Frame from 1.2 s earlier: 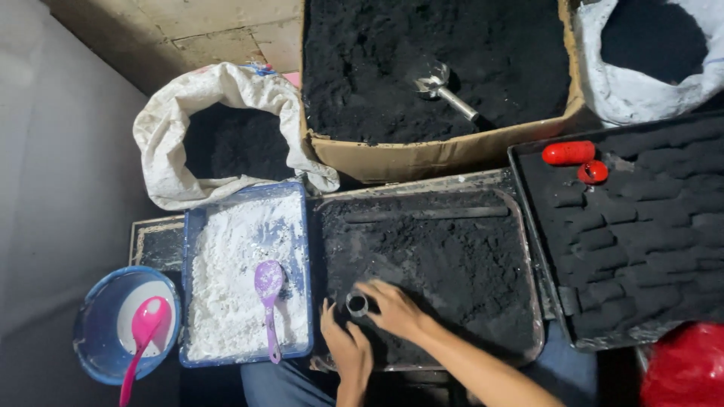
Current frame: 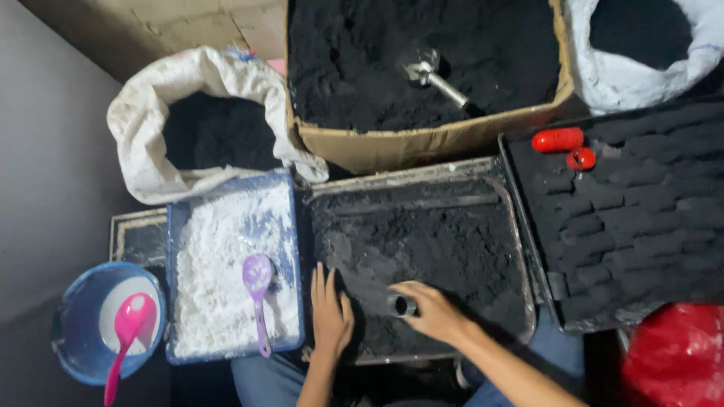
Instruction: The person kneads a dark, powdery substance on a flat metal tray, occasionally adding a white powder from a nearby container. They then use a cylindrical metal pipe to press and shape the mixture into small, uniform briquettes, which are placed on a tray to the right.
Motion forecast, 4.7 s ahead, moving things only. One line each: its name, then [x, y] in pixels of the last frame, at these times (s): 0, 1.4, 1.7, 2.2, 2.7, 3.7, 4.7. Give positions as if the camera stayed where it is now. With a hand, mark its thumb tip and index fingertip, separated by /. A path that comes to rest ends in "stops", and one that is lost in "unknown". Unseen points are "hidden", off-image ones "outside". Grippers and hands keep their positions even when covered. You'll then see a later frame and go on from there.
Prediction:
cylindrical metal pipe: [399, 305] [483, 337] [504, 304] [529, 302] [510, 337] [462, 322] [402, 356]
left hand: [341, 294]/[332, 269] [374, 308]/[354, 275] [402, 329]/[400, 304] [463, 369]/[487, 358] [404, 318]/[418, 305] [433, 365]/[419, 306] [389, 349]/[387, 310]
right hand: [404, 314]/[390, 288] [474, 353]/[470, 319] [486, 322]/[493, 293] [507, 319]/[515, 309] [492, 353]/[492, 323] [447, 331]/[447, 304] [401, 366]/[392, 336]

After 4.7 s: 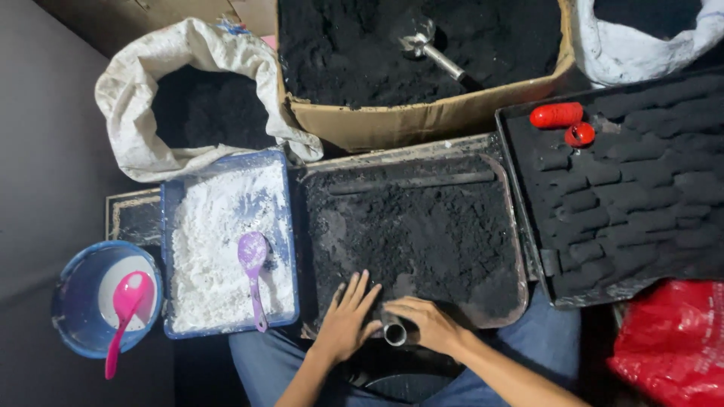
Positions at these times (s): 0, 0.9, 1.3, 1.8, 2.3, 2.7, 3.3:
cylindrical metal pipe: [393, 328] [416, 315] [378, 306] [353, 323] [345, 328] [367, 276] [358, 262]
left hand: [380, 321]/[378, 284] [372, 280]/[375, 257] [334, 305]/[340, 280] [318, 300]/[326, 279] [319, 298]/[326, 279] [311, 295]/[319, 276] [316, 293]/[322, 267]
right hand: [391, 338]/[383, 309] [405, 333]/[397, 307] [380, 313]/[365, 287] [354, 331]/[342, 307] [348, 337]/[338, 312] [366, 279]/[366, 257] [358, 265]/[355, 239]

